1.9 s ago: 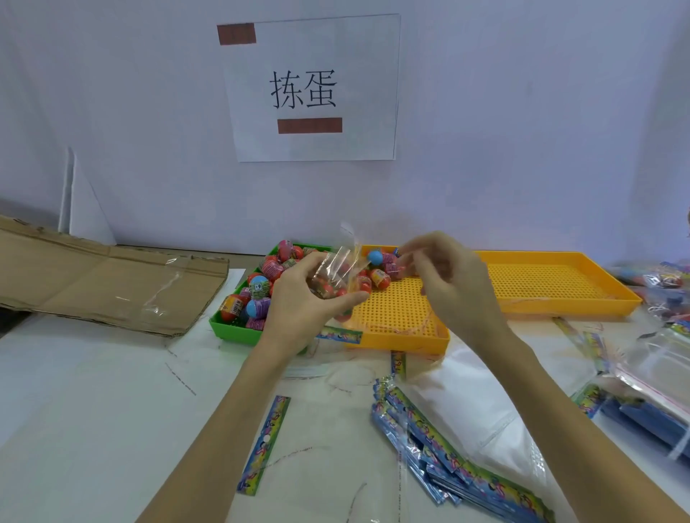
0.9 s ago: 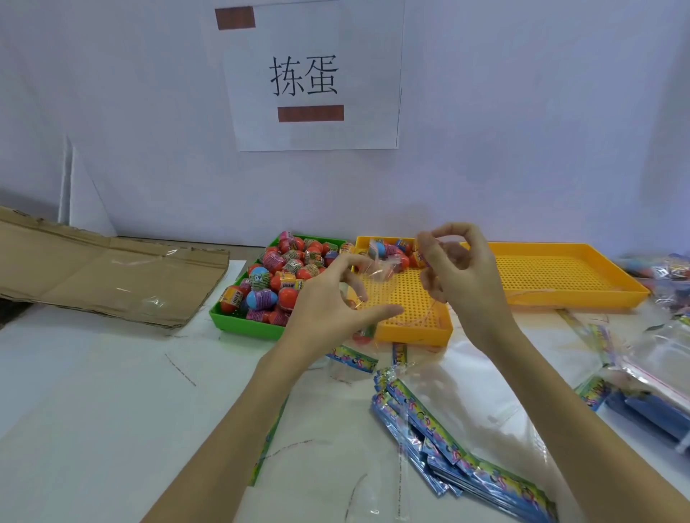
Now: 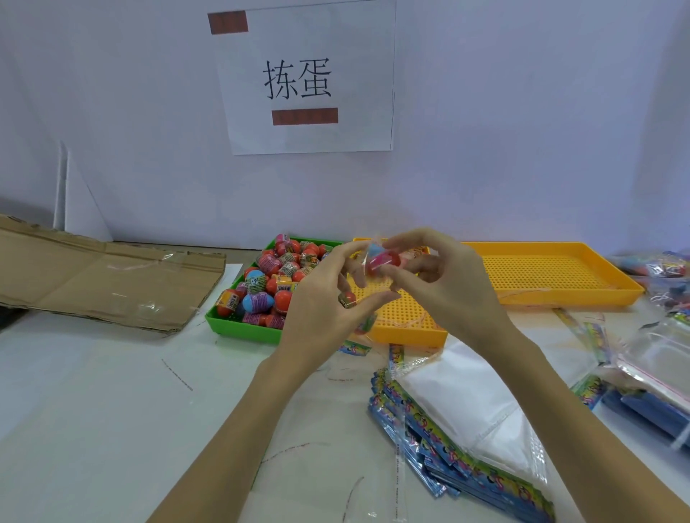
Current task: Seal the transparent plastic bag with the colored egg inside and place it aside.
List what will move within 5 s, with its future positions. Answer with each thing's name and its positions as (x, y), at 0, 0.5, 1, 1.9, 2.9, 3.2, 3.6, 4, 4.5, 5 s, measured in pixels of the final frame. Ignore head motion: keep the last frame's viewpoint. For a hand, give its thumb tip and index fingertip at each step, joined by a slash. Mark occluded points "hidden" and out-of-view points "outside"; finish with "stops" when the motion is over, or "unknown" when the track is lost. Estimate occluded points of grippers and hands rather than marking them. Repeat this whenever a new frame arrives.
clear plastic bag with colorful header and toy eggs: (362, 302) (362, 310) (371, 297) (361, 281) (339, 301) (346, 304) (354, 307) (357, 305) (359, 310) (357, 314)
pink wrapped toy egg: (382, 260) (364, 290) (379, 271) (347, 268) (332, 284) (337, 288) (353, 293) stops
red toy egg with orange-yellow wrapper: hidden hidden hidden hidden hidden (399, 259) (383, 244) (372, 271) (367, 293) (362, 304)
left hand: (394, 291)/(369, 238) (393, 294)/(381, 252) (384, 293)/(374, 253) (356, 268)/(351, 247) (320, 252)/(335, 268) (323, 257)/(344, 268) (344, 255)/(361, 250) (346, 254)/(367, 248) (351, 256)/(371, 251) (356, 262)/(370, 262)
right hand: (383, 267)/(389, 243) (372, 289)/(364, 270) (383, 275)/(385, 257) (398, 246)/(405, 239) (371, 281)/(367, 272) (384, 252)/(389, 245) (382, 252)/(396, 226) (378, 277)/(366, 263) (370, 279)/(366, 273) (361, 298)/(362, 285)

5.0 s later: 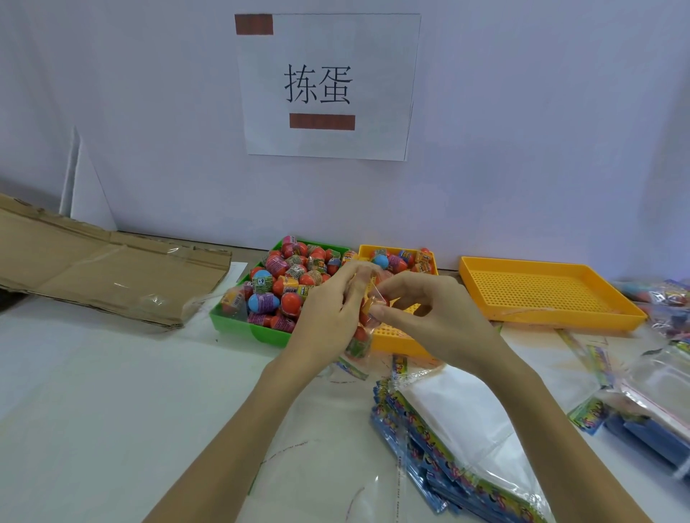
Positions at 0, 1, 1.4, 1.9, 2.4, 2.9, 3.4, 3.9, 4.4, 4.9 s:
clear plastic bag with colorful header and toy eggs: (364, 321) (372, 317) (376, 314) (371, 314) (376, 294) (373, 301) (368, 315) (395, 317) (393, 322) (389, 340)
pink wrapped toy egg: (365, 297) (368, 292) (366, 290) (355, 307) (358, 287) (352, 310) (347, 325) (377, 317) (378, 319) (381, 326)
red toy egg with orange-yellow wrapper: (371, 312) (387, 304) (393, 295) (382, 298) (383, 279) (359, 290) (366, 308) (396, 305) (400, 313) (401, 329)
left hand: (367, 269)/(380, 271) (380, 299)/(391, 274) (377, 286)/(386, 272) (374, 280)/(384, 281) (356, 266)/(360, 264) (353, 263)/(352, 261) (369, 272)/(364, 272) (359, 272)/(371, 274) (365, 280)/(378, 281) (382, 287)/(395, 280)
right hand: (370, 306)/(372, 292) (397, 285)/(390, 282) (403, 275)/(390, 267) (402, 287)/(390, 280) (402, 269)/(397, 274) (399, 286)/(386, 292) (396, 294)/(385, 280) (413, 273)/(406, 279) (415, 276)/(429, 263) (395, 281)/(397, 271)

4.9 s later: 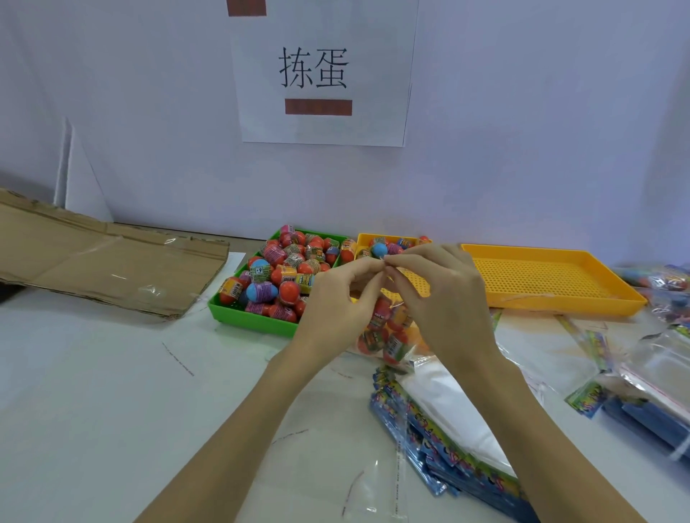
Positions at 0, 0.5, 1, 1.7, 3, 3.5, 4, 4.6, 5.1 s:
clear plastic bag with colorful header and toy eggs: (388, 327) (386, 323) (385, 327) (382, 326) (374, 324) (375, 324) (367, 309) (356, 299) (361, 303)
pink wrapped toy egg: (379, 313) (374, 310) (376, 317) (375, 313) (368, 308) (368, 311) (360, 305) (341, 290) (348, 294)
red toy egg with orange-yellow wrapper: (400, 316) (394, 315) (394, 322) (393, 320) (385, 317) (386, 321) (384, 312) (368, 294) (376, 299)
thin adhesive backing strip: hidden hidden hidden hidden hidden hidden (424, 264) (434, 305) (425, 316)
left hand: (380, 274)/(393, 267) (377, 274)/(389, 272) (384, 276)/(392, 287) (382, 273)/(391, 273) (378, 273)/(387, 264) (381, 276)/(390, 264) (362, 261)/(373, 257) (335, 247)/(343, 243) (342, 252)/(351, 247)
right hand: (393, 268)/(395, 258) (400, 271)/(394, 267) (393, 272)/(391, 269) (398, 268)/(394, 265) (398, 269)/(396, 264) (398, 271)/(396, 267) (450, 257)/(454, 257) (454, 268)/(455, 285) (437, 284)/(437, 298)

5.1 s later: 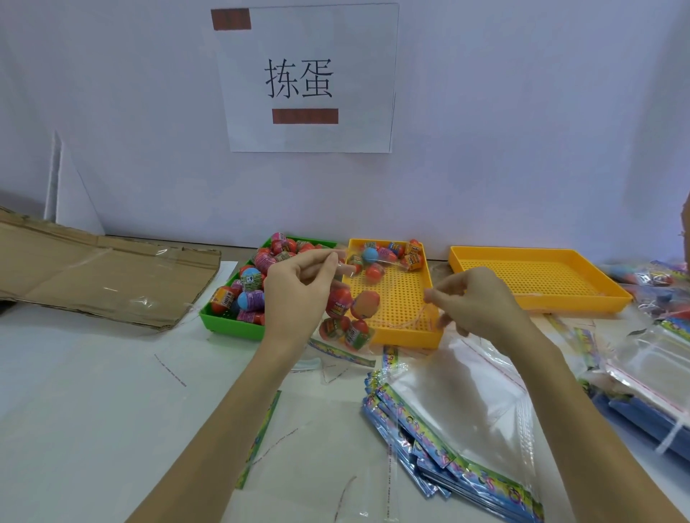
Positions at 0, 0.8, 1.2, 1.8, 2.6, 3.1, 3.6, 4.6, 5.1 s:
clear plastic bag with colorful header and toy eggs: (351, 308) (361, 302) (361, 301) (361, 305) (379, 304) (379, 313) (382, 313) (374, 302) (368, 291)
pink wrapped toy egg: (339, 300) (348, 300) (348, 299) (348, 302) (364, 298) (364, 307) (367, 302) (360, 290) (354, 278)
red toy egg with orange-yellow wrapper: (365, 304) (374, 296) (373, 292) (374, 296) (388, 294) (389, 303) (391, 298) (384, 288) (379, 277)
thin adhesive backing strip: (415, 319) (420, 321) (426, 312) (432, 302) hidden hidden hidden hidden hidden
left hand: (331, 258)/(340, 254) (329, 259)/(336, 253) (329, 260)/(337, 251) (333, 261)/(341, 255) (350, 264)/(354, 260) (352, 278)/(354, 275) (351, 278)/(354, 269) (353, 272)/(350, 259) (347, 262)/(343, 248)
right hand: (426, 287)/(426, 300) (410, 286)/(394, 276) (401, 282)/(402, 284) (449, 289)/(459, 282) (406, 274)/(403, 281) (411, 280)/(407, 277) (416, 276)/(408, 266) (419, 272)/(406, 268) (403, 266)/(398, 268)

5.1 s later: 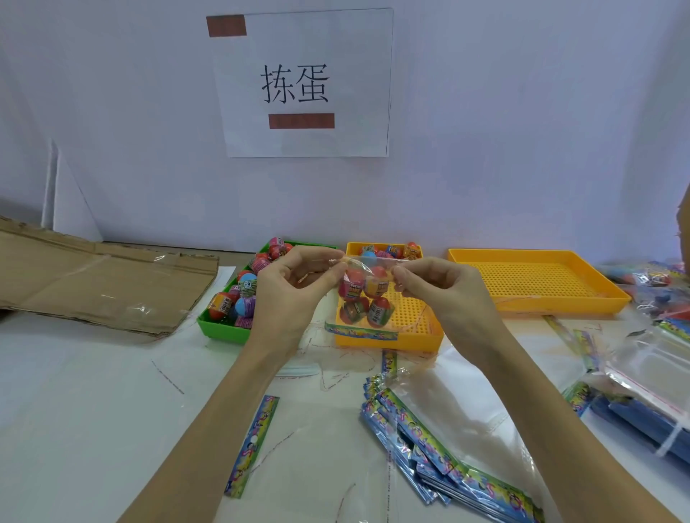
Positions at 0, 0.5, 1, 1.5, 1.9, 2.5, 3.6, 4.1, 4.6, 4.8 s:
clear plastic bag with colorful header and toy eggs: (365, 297) (363, 317) (361, 329) (351, 347) (356, 337) (367, 300) (372, 302) (383, 389) (386, 350) (377, 315)
pink wrapped toy egg: (351, 284) (343, 314) (340, 324) (338, 329) (336, 333) (340, 308) (353, 319) (351, 383) (358, 358) (353, 330)
red toy egg with orange-yellow wrapper: (376, 281) (361, 305) (362, 315) (358, 330) (360, 321) (349, 284) (353, 289) (369, 360) (367, 329) (356, 302)
empty clear bag with colorful header: (459, 415) (459, 415) (459, 415) (459, 415) (459, 415) (459, 415) (459, 415) (459, 415) (470, 392) (475, 386)
left hand: (344, 267)/(339, 254) (371, 282)/(368, 279) (369, 289)/(372, 283) (371, 303)/(364, 298) (365, 292)/(353, 270) (338, 266)/(342, 264) (343, 267)/(345, 275) (388, 321)/(385, 330) (377, 297)/(372, 306) (353, 274)/(355, 285)
right hand: (400, 270)/(395, 272) (397, 278)/(382, 270) (395, 278)/(396, 277) (403, 291)/(391, 291) (400, 284)/(381, 288) (419, 246)/(403, 287) (412, 256)/(406, 272) (423, 292)/(422, 292) (459, 269)/(446, 266) (421, 256)/(398, 280)

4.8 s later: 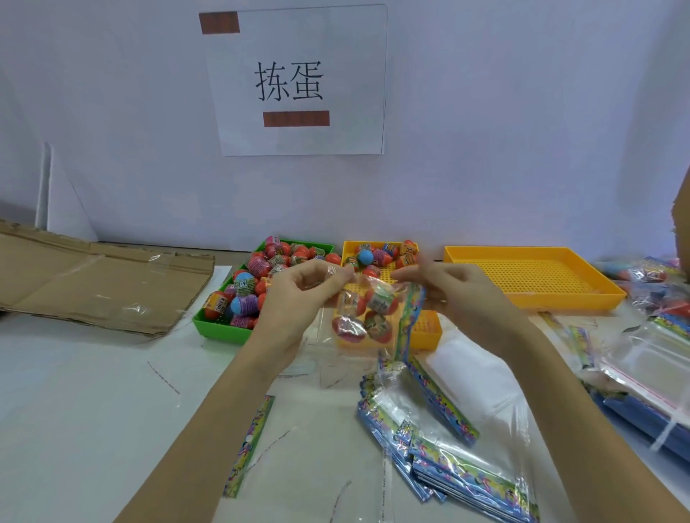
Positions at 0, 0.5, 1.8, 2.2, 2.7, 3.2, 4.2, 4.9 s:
clear plastic bag with colorful header and toy eggs: (373, 313) (371, 293) (384, 298) (349, 283) (356, 293) (356, 290) (357, 294) (366, 308)
pink wrapped toy egg: (348, 328) (353, 311) hidden (370, 276) (378, 285) (380, 282) hidden (353, 285)
red toy egg with orange-yellow wrapper: (351, 300) (349, 285) hidden (370, 303) (376, 312) (378, 307) hidden (376, 285)
left hand: (349, 272)/(351, 284) (335, 259)/(343, 266) (329, 251)/(337, 258) (324, 257)/(322, 260) (324, 252)/(329, 267) (323, 247)/(329, 258) (342, 265)/(348, 269) (340, 264)/(344, 271)
right hand: (416, 254)/(393, 278) (399, 259)/(389, 266) (389, 269)/(390, 265) (382, 269)/(373, 275) (385, 265)/(372, 270) (393, 260)/(382, 264) (380, 277)/(372, 278) (390, 259)/(366, 279)

